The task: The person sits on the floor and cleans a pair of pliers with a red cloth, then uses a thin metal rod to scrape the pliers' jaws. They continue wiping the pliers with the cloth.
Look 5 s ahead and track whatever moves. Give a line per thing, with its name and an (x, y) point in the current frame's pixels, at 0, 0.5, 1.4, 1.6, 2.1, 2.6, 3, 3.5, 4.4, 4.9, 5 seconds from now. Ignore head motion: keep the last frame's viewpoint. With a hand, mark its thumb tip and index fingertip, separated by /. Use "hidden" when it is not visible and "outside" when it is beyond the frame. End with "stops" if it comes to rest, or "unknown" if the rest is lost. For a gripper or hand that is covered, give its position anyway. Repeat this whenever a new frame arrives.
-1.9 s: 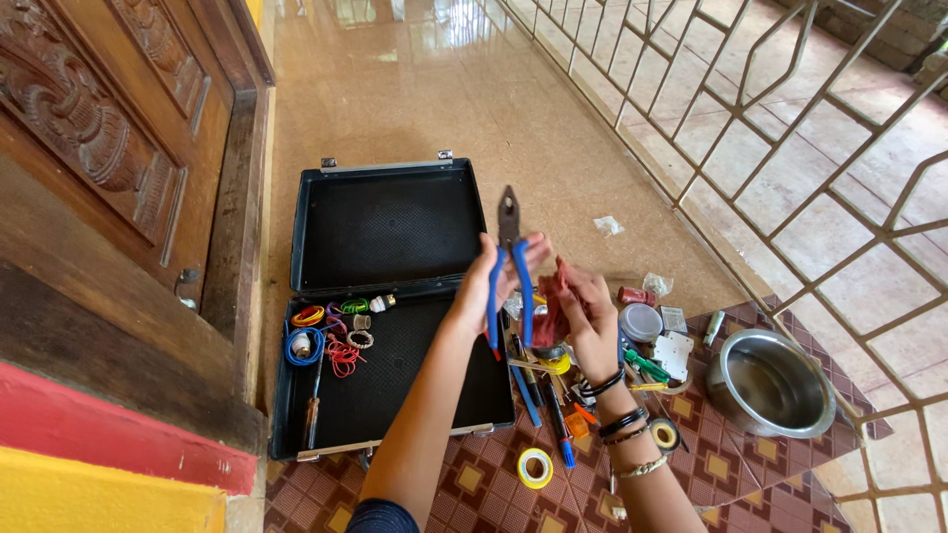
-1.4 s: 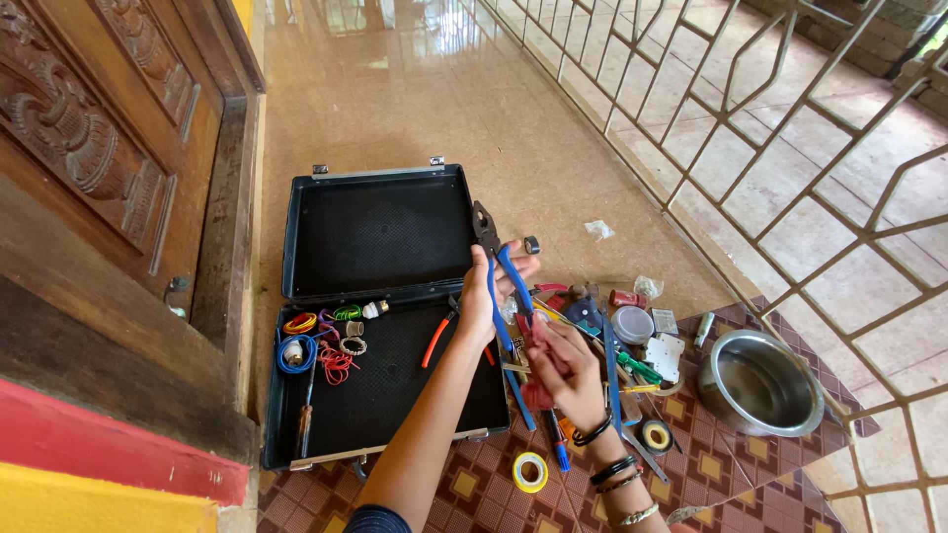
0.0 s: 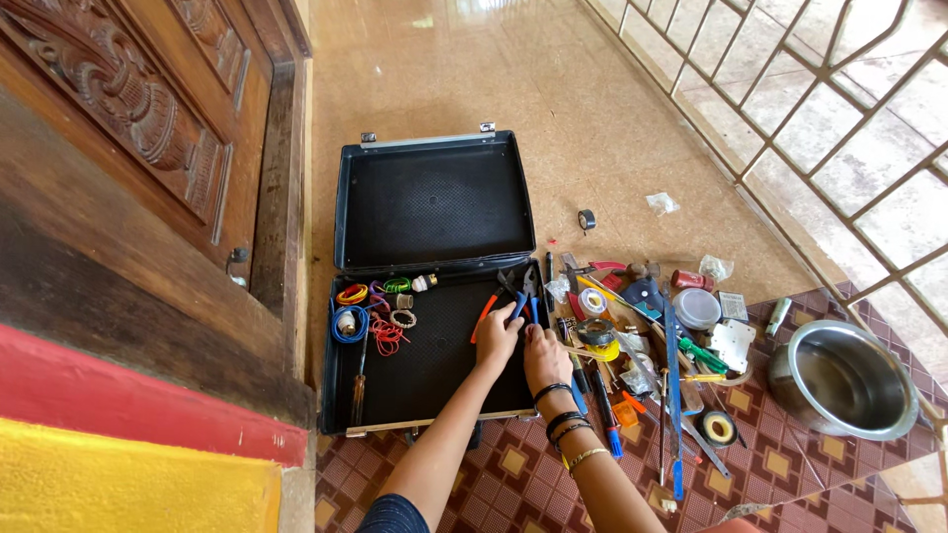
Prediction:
blue-handled pliers: (527, 301) (526, 304) (552, 310) stops
red cloth: hidden (535, 329) (544, 332) (573, 349) (658, 361) (658, 359) (647, 353) (615, 368) (604, 388) stops
pink-handled wire stripper pliers: (579, 277) (579, 277) (579, 277) (579, 277) (579, 277) (567, 281) (587, 219) (593, 280) (598, 317) (623, 316) (621, 308)
thin rod-like brush: (662, 429) (662, 429) (662, 429) (662, 429) hidden hidden hidden hidden (642, 437) (643, 429) (664, 420)
left hand: (521, 317)/(513, 300) (525, 320)/(518, 315) (544, 334)/(558, 338) (568, 343)/(579, 348) (597, 283)/(593, 282) (573, 286)/(566, 279) (589, 224)/(582, 216) (598, 286)/(588, 268) (595, 323)/(599, 317) (615, 320)/(622, 317) (613, 312)/(621, 308)
right hand: (528, 335)/(532, 333) (532, 331)/(534, 325) (554, 342)/(549, 320) (587, 347)/(576, 333) (646, 344)/(654, 334) (642, 349)/(647, 345) (632, 360)/(640, 339) (622, 367)/(633, 352) (649, 401)/(633, 399) (641, 395)/(631, 391) (668, 388)/(647, 369)

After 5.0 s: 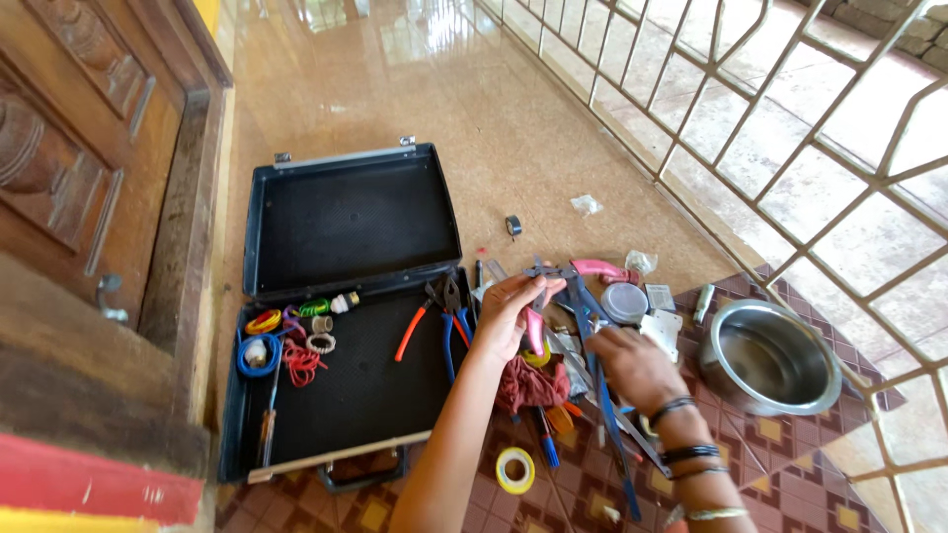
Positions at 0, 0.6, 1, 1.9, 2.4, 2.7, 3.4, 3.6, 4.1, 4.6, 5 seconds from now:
pink-handled wire stripper pliers: (547, 277) (560, 226) (588, 206) (580, 187) stops
thin rod-like brush: (612, 400) (659, 280) (632, 293) (620, 259) (674, 231) (702, 210) (658, 227) (660, 231) (677, 219) (670, 212) (681, 217)
left hand: (537, 282)/(548, 275) (549, 247)/(547, 250) (571, 246)/(561, 251) (558, 220)/(546, 229) (551, 213)/(543, 218) (549, 213)/(544, 222) (549, 213)/(546, 218) stops
right hand: (614, 361)/(588, 341) (630, 280)/(628, 268) (601, 259)/(611, 247) (589, 238)/(593, 225) (618, 217)/(617, 210) (666, 204)/(657, 205) (605, 226)/(607, 224) (612, 222)/(610, 221) (629, 218)/(623, 215) stops

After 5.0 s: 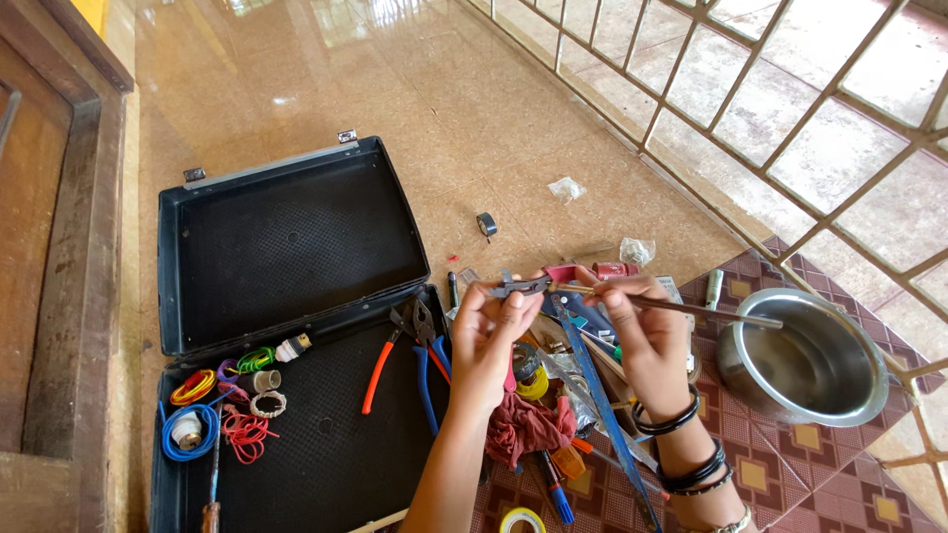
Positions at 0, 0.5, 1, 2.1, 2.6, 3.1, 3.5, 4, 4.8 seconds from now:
pink-handled wire stripper pliers: (523, 287) (536, 294) (561, 268) (560, 268) (551, 265) (548, 266) (548, 268) (549, 268) (553, 281)
thin rod-like brush: (668, 305) (657, 326) (669, 324) (677, 325) (650, 327) (646, 333) (637, 334) (620, 346) (663, 336)
left hand: (515, 297)/(517, 294) (520, 300)/(534, 292) (544, 324)/(539, 261) (540, 320)/(533, 265) (535, 317)/(527, 263) (530, 313)/(526, 264) (528, 312)/(526, 266) (528, 311)/(525, 269) (531, 312)/(536, 276)
right hand: (611, 298)/(602, 294) (588, 315)/(602, 293) (634, 286)/(646, 274) (600, 309)/(595, 292) (591, 311)/(585, 297) (582, 318)/(576, 300) (579, 307)/(578, 290) (575, 309)/(572, 290) (607, 303)/(600, 285)

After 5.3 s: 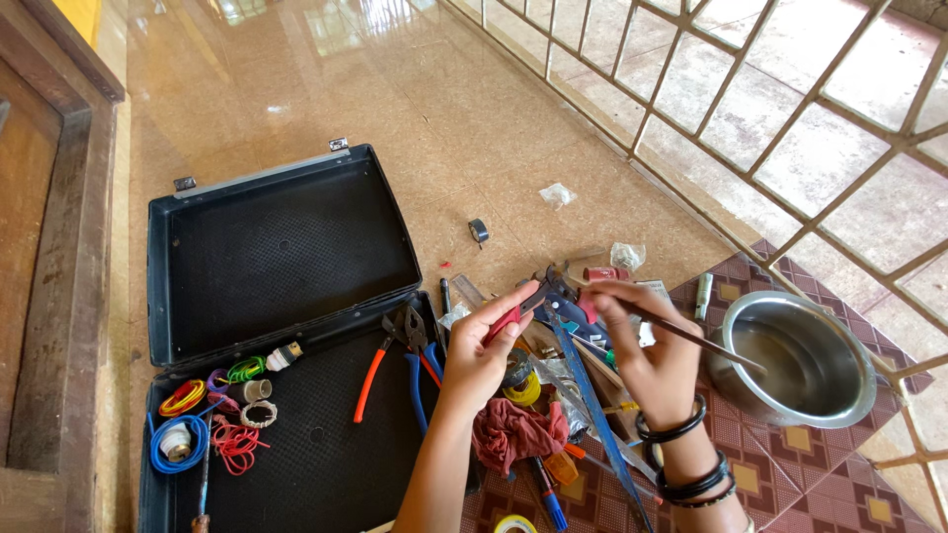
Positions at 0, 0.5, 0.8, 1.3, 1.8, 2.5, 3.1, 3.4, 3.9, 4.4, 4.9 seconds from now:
pink-handled wire stripper pliers: (548, 290) (548, 288) (545, 279) (554, 281) (548, 278) (542, 274) (515, 294) (494, 290) (506, 294) stops
thin rod-like brush: (665, 324) (692, 322) (632, 325) (619, 378) (624, 369) (649, 324) (588, 373) (540, 399) (639, 332) (644, 325) (619, 327)
left hand: (523, 320)/(534, 284) (522, 318)/(527, 284) (513, 311)/(516, 274) (508, 303)/(522, 274) (502, 300)/(515, 272) (495, 297)/(517, 277) (464, 312)/(494, 252) (464, 297)/(501, 260) (495, 307)/(518, 267) (484, 302)/(508, 266) (488, 299)/(509, 266)
right hand: (599, 302)/(595, 282) (641, 294)/(640, 275) (588, 312)/(588, 289) (566, 323)/(549, 351) (579, 321)/(562, 350) (597, 307)/(624, 280) (558, 340)/(554, 331) (506, 399)/(501, 362) (575, 323)/(575, 301) (589, 306)/(585, 288) (560, 310)/(563, 292)

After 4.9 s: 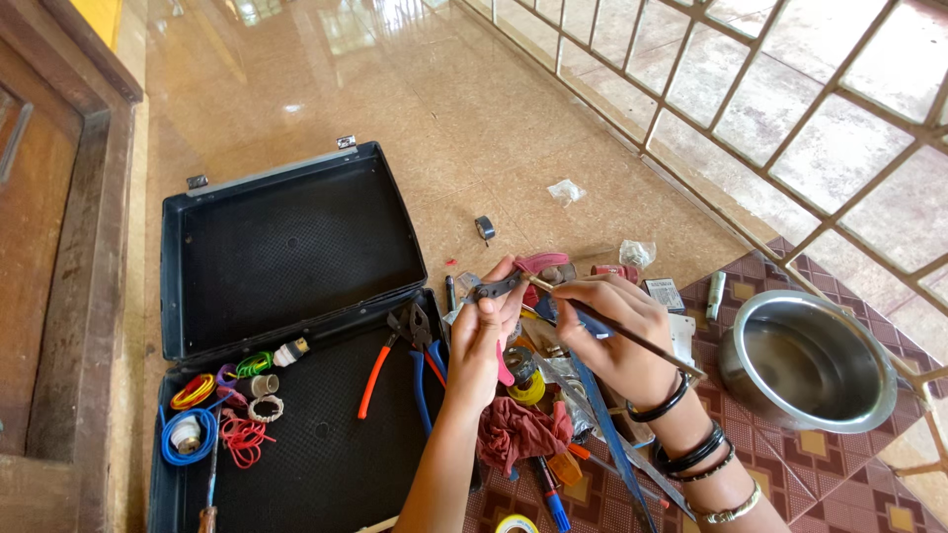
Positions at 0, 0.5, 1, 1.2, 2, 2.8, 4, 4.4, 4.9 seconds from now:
thin rod-like brush: (616, 327) (598, 330) (573, 340) (597, 341) (635, 313) (606, 338) (608, 341) (629, 346) (621, 345)
left hand: (486, 298)/(509, 264) (506, 299)/(509, 263) (516, 308)/(495, 257) (512, 307)/(495, 258) (456, 291)/(502, 258) (477, 296)/(514, 260) (486, 306)/(522, 265) stops
right hand: (556, 310)/(559, 291) (555, 310)/(556, 289) (539, 320)/(540, 299) (548, 314)/(548, 295) (580, 304)/(578, 286) (551, 327)/(546, 306) (556, 332)/(554, 316) (558, 324)/(559, 311) (560, 333)/(561, 315)

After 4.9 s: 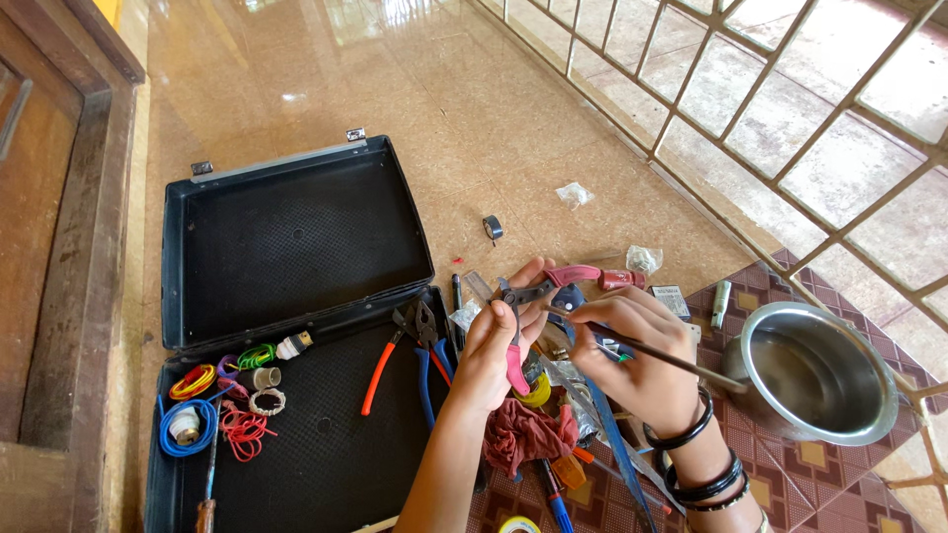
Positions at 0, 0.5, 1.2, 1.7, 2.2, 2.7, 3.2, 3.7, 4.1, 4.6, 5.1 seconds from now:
pink-handled wire stripper pliers: (521, 298) (520, 298) (524, 300) (521, 300) (521, 302) (520, 300) (522, 304) (539, 277) stops
thin rod-like brush: (643, 348) (635, 347) (618, 354) (623, 358) (622, 352) (638, 352) (599, 318) (630, 311) (627, 300) (646, 330) (639, 333)
right hand: (580, 335)/(581, 317) (577, 327)/(579, 314) (557, 342)/(558, 323) (561, 340)/(558, 322) (559, 337)/(557, 323) (567, 345)/(562, 333) (568, 312)/(569, 279) (594, 292)/(607, 262) (608, 314)/(606, 288) (593, 318)/(586, 306) (585, 322)/(575, 309)

